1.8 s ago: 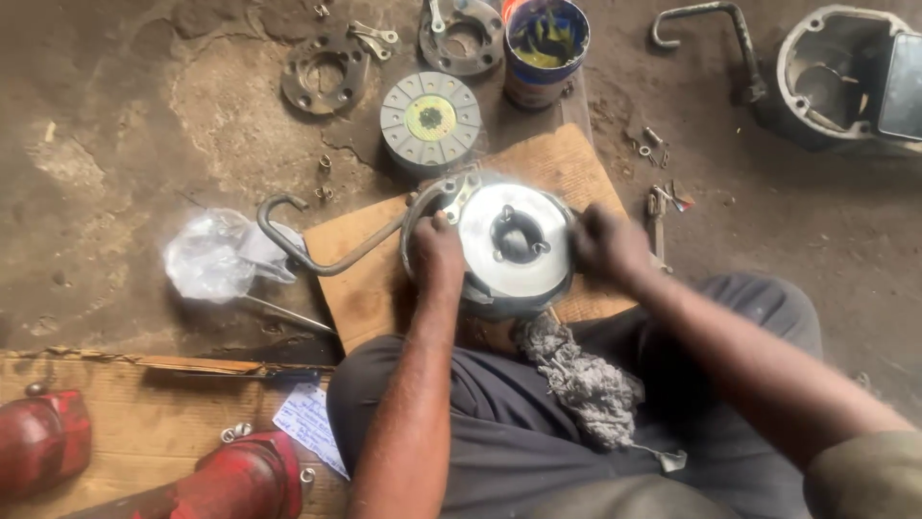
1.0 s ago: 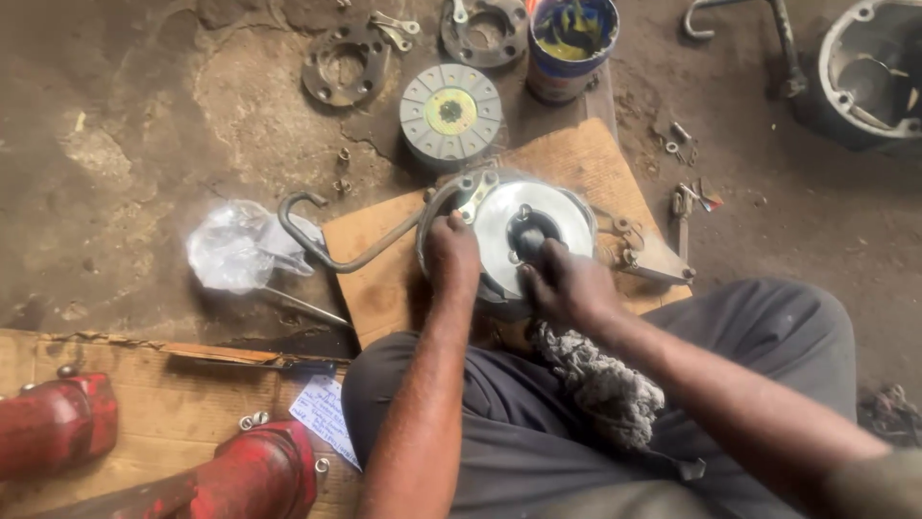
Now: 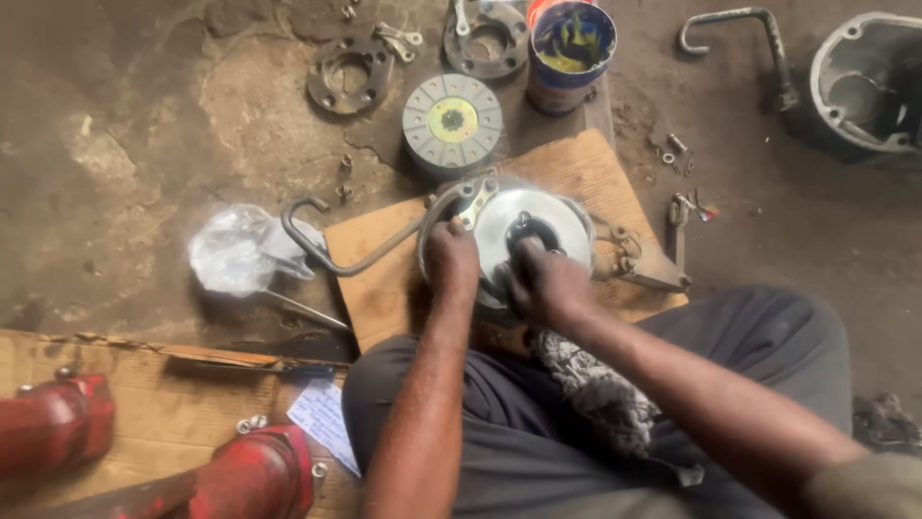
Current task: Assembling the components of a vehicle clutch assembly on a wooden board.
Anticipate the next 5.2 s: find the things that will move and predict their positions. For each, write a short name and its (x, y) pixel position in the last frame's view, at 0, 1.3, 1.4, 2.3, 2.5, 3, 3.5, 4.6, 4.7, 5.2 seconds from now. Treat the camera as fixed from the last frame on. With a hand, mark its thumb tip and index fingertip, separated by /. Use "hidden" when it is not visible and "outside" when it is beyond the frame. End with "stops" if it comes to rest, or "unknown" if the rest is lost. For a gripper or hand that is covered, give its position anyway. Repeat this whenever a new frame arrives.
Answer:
round steel pressure plate with link arms: (527, 236) (518, 253) (521, 247) (511, 248) (535, 245) (514, 263) (520, 244) (544, 349) (484, 378) (412, 386)
grey-white cotton waste rag: (605, 392) (605, 392) (605, 392) (570, 242) (462, 233) (467, 214) (605, 398) (676, 475) (676, 475) (526, 340)
dark brown piece of sandpaper: (510, 280) (511, 211) (588, 225) hidden hidden (579, 309) stops
left hand: (456, 216)/(463, 232) (449, 224)/(453, 237) (447, 225)/(454, 239) (463, 218)/(455, 234) (452, 220)/(455, 231) (447, 218)/(449, 228) (475, 214)/(459, 225) (509, 331)/(466, 323) (433, 334)/(399, 335) (314, 388)/(289, 386)
right hand: (515, 268)/(527, 260) (531, 199)/(535, 186) (586, 209)/(598, 219) (551, 187)/(558, 177) (472, 243)/(479, 232) (497, 216)/(481, 190) (609, 369)/(604, 322) (682, 229)/(524, 234) (605, 255)/(476, 272) (529, 377)/(521, 334)

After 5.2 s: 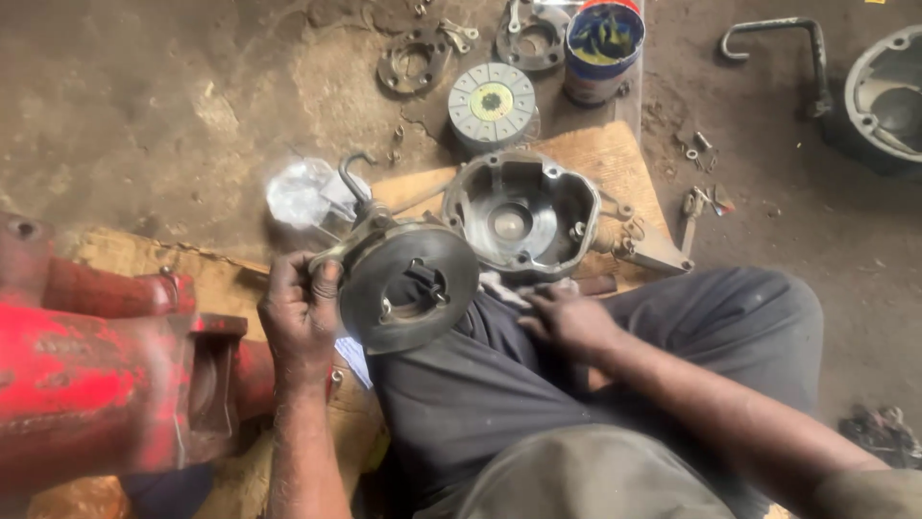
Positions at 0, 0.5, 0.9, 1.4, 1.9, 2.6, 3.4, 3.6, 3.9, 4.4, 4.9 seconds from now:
round steel pressure plate with link arms: (408, 285) (400, 292) (402, 296) (398, 301) (391, 303) (431, 266) (498, 274) (513, 259) (538, 205) (542, 196) (547, 210)
grey-white cotton waste rag: (526, 294) (908, 362) (619, 397) (599, 349) stops
left hand: (336, 264)/(323, 266) (326, 272)/(316, 271) (330, 289)/(317, 287) (331, 321)/(325, 314) (314, 348)/(310, 329) (388, 267)/(377, 255) (455, 271)/(445, 267) (478, 209)/(467, 224) (566, 142)/(548, 170) (579, 167)/(552, 174) (559, 195)/(536, 216)
right hand: (523, 324)/(525, 291) (680, 351)/(643, 313) (635, 414)/(585, 374) (728, 320)/(718, 315) (878, 165)/(887, 134) (475, 279)/(453, 227) (535, 261)/(524, 243) (571, 238)/(548, 227) (595, 219)/(576, 228) (577, 223)/(562, 227) (566, 240)/(561, 240)

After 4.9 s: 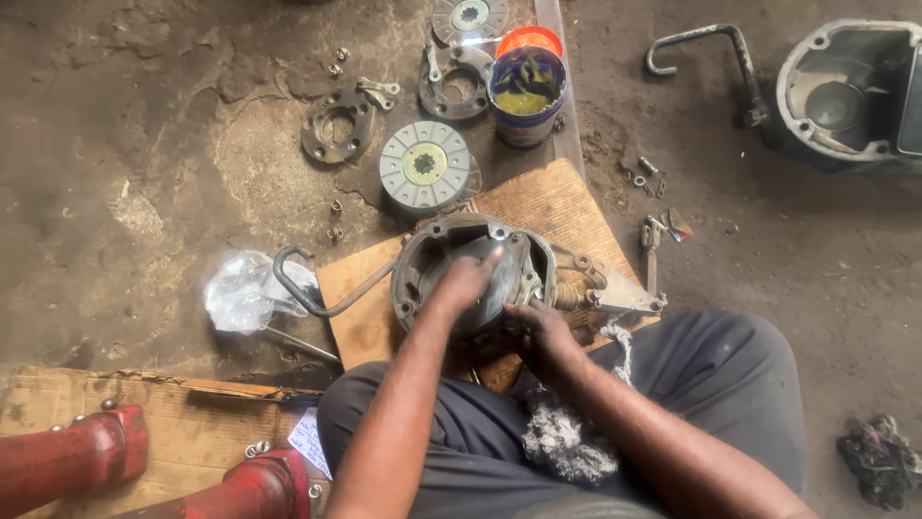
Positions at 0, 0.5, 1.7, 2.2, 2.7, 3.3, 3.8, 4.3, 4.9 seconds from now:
round steel pressure plate with link arms: (483, 284) (479, 284) (450, 283) (450, 283) (450, 283) (471, 260) (481, 270) (488, 279) (407, 198)
short steel pin: (648, 166) (648, 166) (648, 166) (628, 163) hidden hidden (664, 224) (720, 231) (720, 231)
left hand: (497, 251)/(479, 270) (503, 252)/(491, 269) (275, 348)/(357, 321) (262, 387)/(327, 383) (396, 440)/(321, 413) (456, 213)/(457, 235) (527, 232)/(523, 245) (521, 262)/(518, 276) (394, 190)/(438, 203)
right hand: (511, 307)/(507, 304) (538, 314)/(538, 304) (663, 161)/(669, 152) (626, 172)/(639, 167) (675, 252)/(662, 241) (727, 229)/(750, 236) (644, 205)/(656, 195) (629, 216)/(634, 210) (627, 19)/(589, 56)

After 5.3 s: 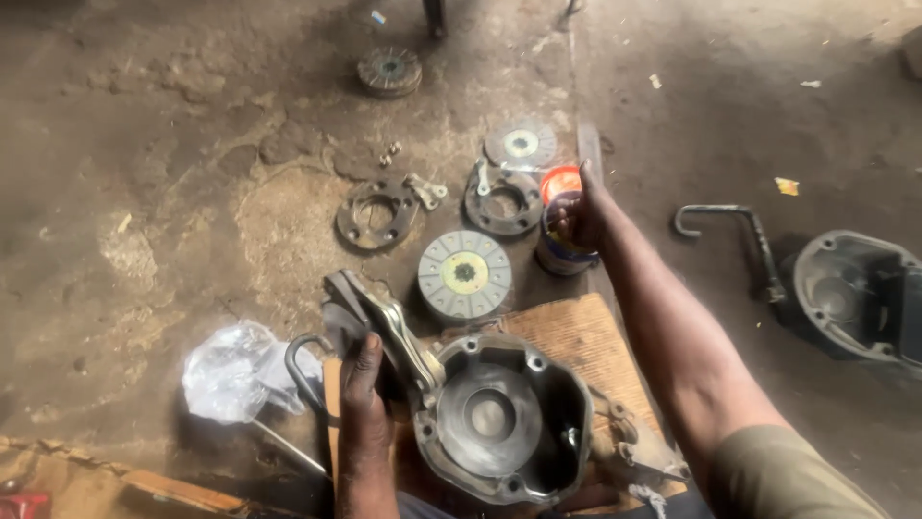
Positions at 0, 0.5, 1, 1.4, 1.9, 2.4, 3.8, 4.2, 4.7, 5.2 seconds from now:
round steel pressure plate with link arms: (377, 343) (359, 336) (377, 351) (382, 344) (374, 356) (378, 358) (372, 356) (369, 359) (381, 362) (374, 358)
left hand: (369, 337)/(390, 318) (343, 332)/(362, 305) (363, 337)/(376, 311) (371, 332)/(379, 314) (368, 343)/(387, 318) (370, 342)/(363, 317) (367, 339)/(372, 324) (361, 336)/(373, 317) (370, 338)/(379, 321) (362, 332)/(369, 319)
right hand: (591, 160)/(557, 199) (632, 254)/(603, 269) (600, 351)/(556, 365) (628, 359)/(571, 355) (621, 367)/(570, 374) (548, 410)/(534, 418) (504, 370)/(481, 392) (491, 374)/(475, 395) (506, 313)/(503, 300) (511, 328)/(475, 370)

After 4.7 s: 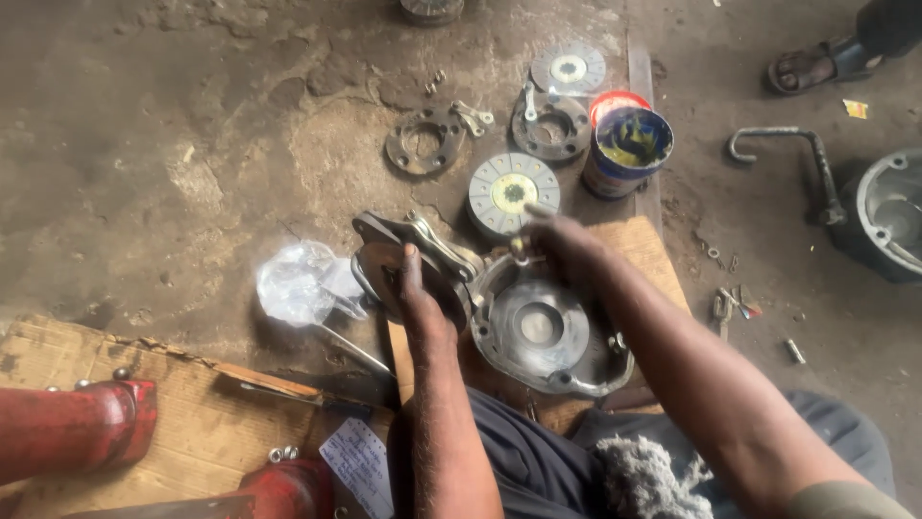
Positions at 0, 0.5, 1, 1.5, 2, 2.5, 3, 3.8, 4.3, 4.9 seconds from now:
grey-white cotton waste rag: (648, 479) (648, 479) (648, 479) (648, 479) (648, 479) (648, 479) (648, 479) (648, 479) (648, 479) (652, 457)
left hand: (404, 245)/(409, 236) (396, 240)/(401, 234) (404, 238)/(404, 239) (404, 240)/(403, 237) (402, 241)/(419, 232) (488, 240)/(504, 233) (413, 237)/(412, 239) (406, 228)/(400, 235) (404, 230)/(399, 238) (406, 227)/(396, 229)
right hand: (529, 224)/(526, 216) (535, 235)/(502, 281) (500, 240)/(503, 263) (480, 245)/(497, 283) (481, 249)/(503, 281) outside outside/(842, 234) (611, 186)/(558, 227) (616, 181)/(566, 224) (684, 513)/(651, 463)

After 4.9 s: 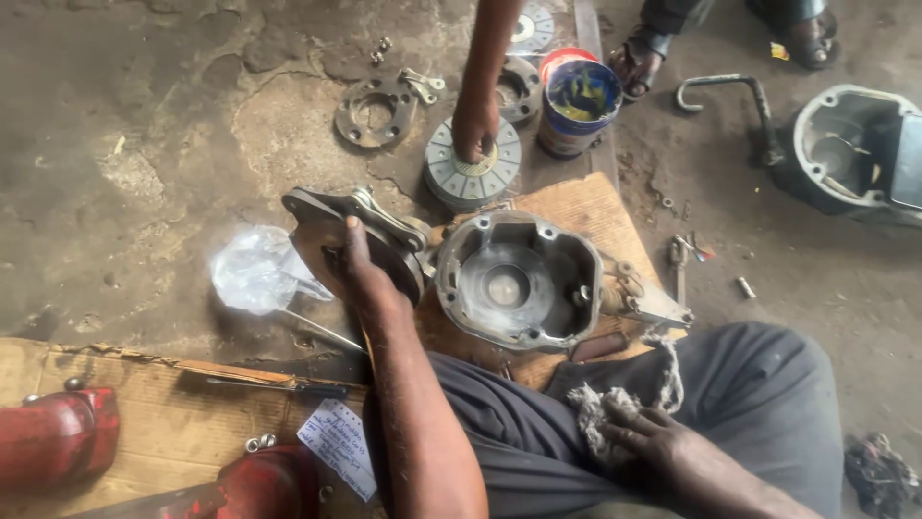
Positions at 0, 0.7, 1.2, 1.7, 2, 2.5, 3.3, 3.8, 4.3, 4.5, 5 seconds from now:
round steel pressure plate with link arms: (356, 248) (358, 241) (367, 237) (451, 224) (442, 225) (467, 236) (489, 265) (485, 269) (465, 281) stops
grey-white cotton waste rag: (605, 421) (611, 425) (622, 433) (611, 430) stops
left hand: (348, 221)/(342, 224) (352, 215)/(343, 219) (370, 215)/(356, 212) (456, 210)/(458, 195) (451, 209)/(453, 212) (501, 217)/(496, 240) (544, 273)/(503, 286) (541, 280)/(509, 292) (520, 297)/(480, 300) stops
right hand: (632, 469)/(601, 426) (626, 455)/(601, 402) (615, 408)/(606, 359) (645, 320)/(630, 298) (628, 313)/(618, 287) (642, 303)/(639, 289) (629, 294)/(615, 292) (622, 301)/(609, 304) (624, 302)/(611, 306) (623, 303)/(611, 306) (612, 312)/(603, 312)

